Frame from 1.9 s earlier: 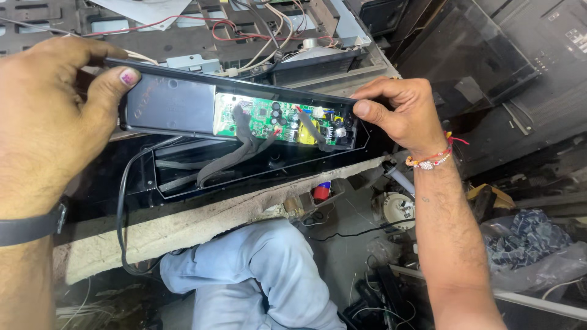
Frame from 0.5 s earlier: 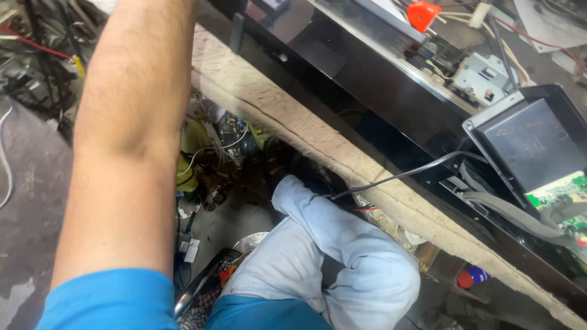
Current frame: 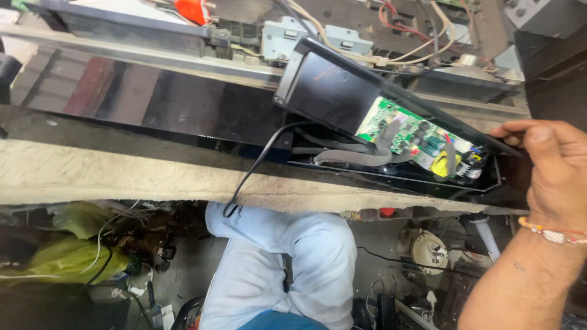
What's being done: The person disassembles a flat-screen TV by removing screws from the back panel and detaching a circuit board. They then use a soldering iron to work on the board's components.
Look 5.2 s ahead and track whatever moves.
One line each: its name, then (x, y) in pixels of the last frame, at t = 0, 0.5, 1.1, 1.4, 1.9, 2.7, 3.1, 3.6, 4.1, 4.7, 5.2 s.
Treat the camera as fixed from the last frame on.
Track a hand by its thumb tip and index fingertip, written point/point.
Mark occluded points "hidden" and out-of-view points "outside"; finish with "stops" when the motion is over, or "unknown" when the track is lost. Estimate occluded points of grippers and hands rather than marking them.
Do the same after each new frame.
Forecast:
black plastic panel with green circuit board: (385, 115) (389, 137) (389, 137) (383, 121) (378, 113) (378, 115) (364, 120) (359, 114) (368, 138) (395, 145) (378, 140)
red-handled screwdriver: hidden hidden outside (547, 212) (522, 210) (527, 209) (507, 177) (472, 160) (514, 163) (549, 153) (504, 121)
right hand: (535, 136)/(515, 139) outside outside outside outside outside outside outside outside (524, 229)/outside (441, 127)/(465, 108)

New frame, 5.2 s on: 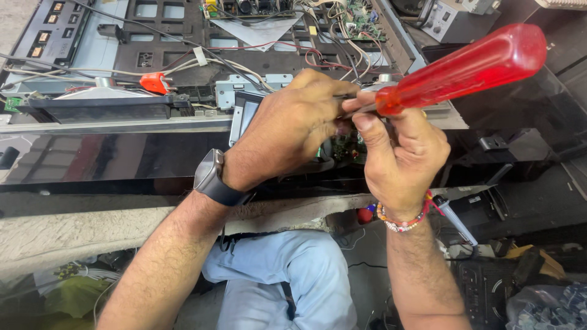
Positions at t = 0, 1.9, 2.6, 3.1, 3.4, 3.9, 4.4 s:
black plastic panel with green circuit board: (326, 139) (326, 132) (326, 132) (326, 132) (326, 132) (331, 131) (337, 133)
red-handled screwdriver: (390, 101) hidden (503, 206) (443, 175) (422, 199) (379, 200) (389, 185)

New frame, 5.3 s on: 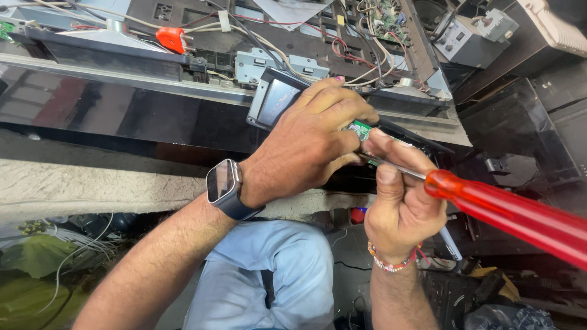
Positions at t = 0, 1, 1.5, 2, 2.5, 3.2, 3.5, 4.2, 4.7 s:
black plastic panel with green circuit board: (353, 130) (358, 138) (340, 129) (340, 129) (340, 129) (363, 137) (364, 134) (350, 135) (351, 135)
red-handled screwdriver: (438, 183) (527, 217) (523, 252) (521, 279) outside (586, 239) (581, 217) (584, 190) (560, 192)
left hand: (358, 165)/(360, 143) (351, 151)/(344, 144) unknown
right hand: (379, 164)/(416, 142) (502, 214)/(549, 198) unknown

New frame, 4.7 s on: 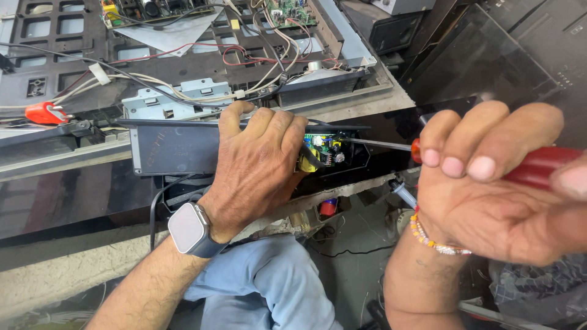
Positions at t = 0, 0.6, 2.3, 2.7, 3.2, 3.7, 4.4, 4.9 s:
black plastic panel with green circuit board: (243, 147) (241, 148) (167, 200) (250, 163) (245, 166) (239, 172) stops
red-handled screwdriver: (419, 150) (423, 152) (399, 165) (411, 158) (412, 162) (428, 185) (435, 187) (435, 190)
left hand: (297, 170)/(302, 120) (304, 185)/(304, 116) (121, 292)/outside (367, 192)/(384, 153) (361, 169)/(369, 150) (322, 149)/(331, 125) (315, 156)/(331, 140) (317, 153)/(329, 139)
right hand: (585, 224)/(545, 186) (570, 186)/(514, 130) (483, 198)/(436, 146) (475, 190)/(444, 129) (379, 164)/(394, 146) (381, 171)/(392, 161) (384, 170)/(389, 167) (383, 172)/(389, 173)

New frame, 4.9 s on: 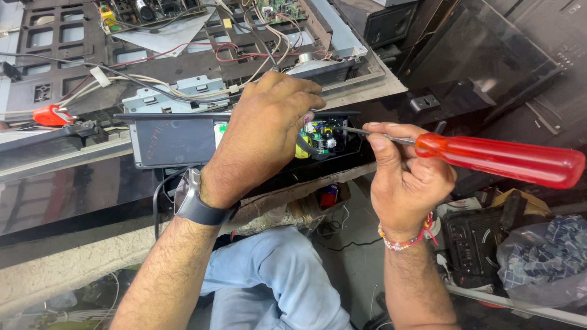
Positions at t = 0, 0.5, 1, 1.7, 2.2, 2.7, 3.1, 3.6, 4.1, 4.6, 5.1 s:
black plastic panel with green circuit board: (234, 138) (236, 140) (235, 140) (251, 137) (263, 138) (264, 138) (263, 138) (273, 141) (296, 138) (299, 136) (287, 138)
red-handled screwdriver: (426, 145) (402, 135) (450, 141) (454, 139) (454, 132) (449, 138) (450, 145) (452, 147) (455, 152) (457, 153) (453, 148)
left hand: (310, 119)/(321, 104) (311, 121)/(322, 107) (310, 119)/(323, 107) (320, 125)/(323, 120) (317, 129)/(335, 119) (313, 133)/(334, 122) (318, 132)/(333, 123) (340, 144)/(332, 133) (338, 148)/(353, 118) (346, 141)/(352, 124) (339, 139)/(350, 121)
right hand: (375, 132)/(381, 133) (356, 126)/(372, 119) (395, 137)/(414, 125) (400, 128)/(422, 127) (403, 124)/(421, 124) (402, 126)/(417, 128) (404, 130)/(419, 134) (406, 132)/(421, 134) (413, 138)/(421, 141) (414, 137)/(426, 140) (413, 134)/(420, 137)

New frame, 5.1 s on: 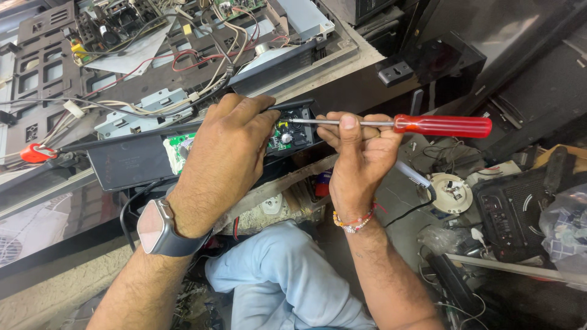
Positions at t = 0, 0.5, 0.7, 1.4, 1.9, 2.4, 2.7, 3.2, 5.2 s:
black plastic panel with green circuit board: (197, 145) (197, 145) (197, 145) (197, 146) (195, 145) (195, 145) (193, 145) (192, 147) (241, 100)
red-handled screwdriver: (400, 124) (403, 127) (399, 122) (402, 120) (401, 105) (397, 96) (396, 102) (394, 101) hidden
left hand: (264, 135)/(275, 114) (264, 133)/(277, 113) (258, 137)/(284, 112) (269, 128)/(286, 109) (266, 134)/(281, 117) (277, 139)/(279, 123) (266, 137)/(268, 117) (284, 157)/(277, 118) unknown
right hand: (349, 116)/(365, 117) (349, 117)/(368, 118) (349, 113)/(366, 116) (354, 114)/(368, 116) (351, 104)/(369, 102) (349, 97)/(365, 94) (347, 102)/(363, 101) (345, 102)/(362, 101) unknown

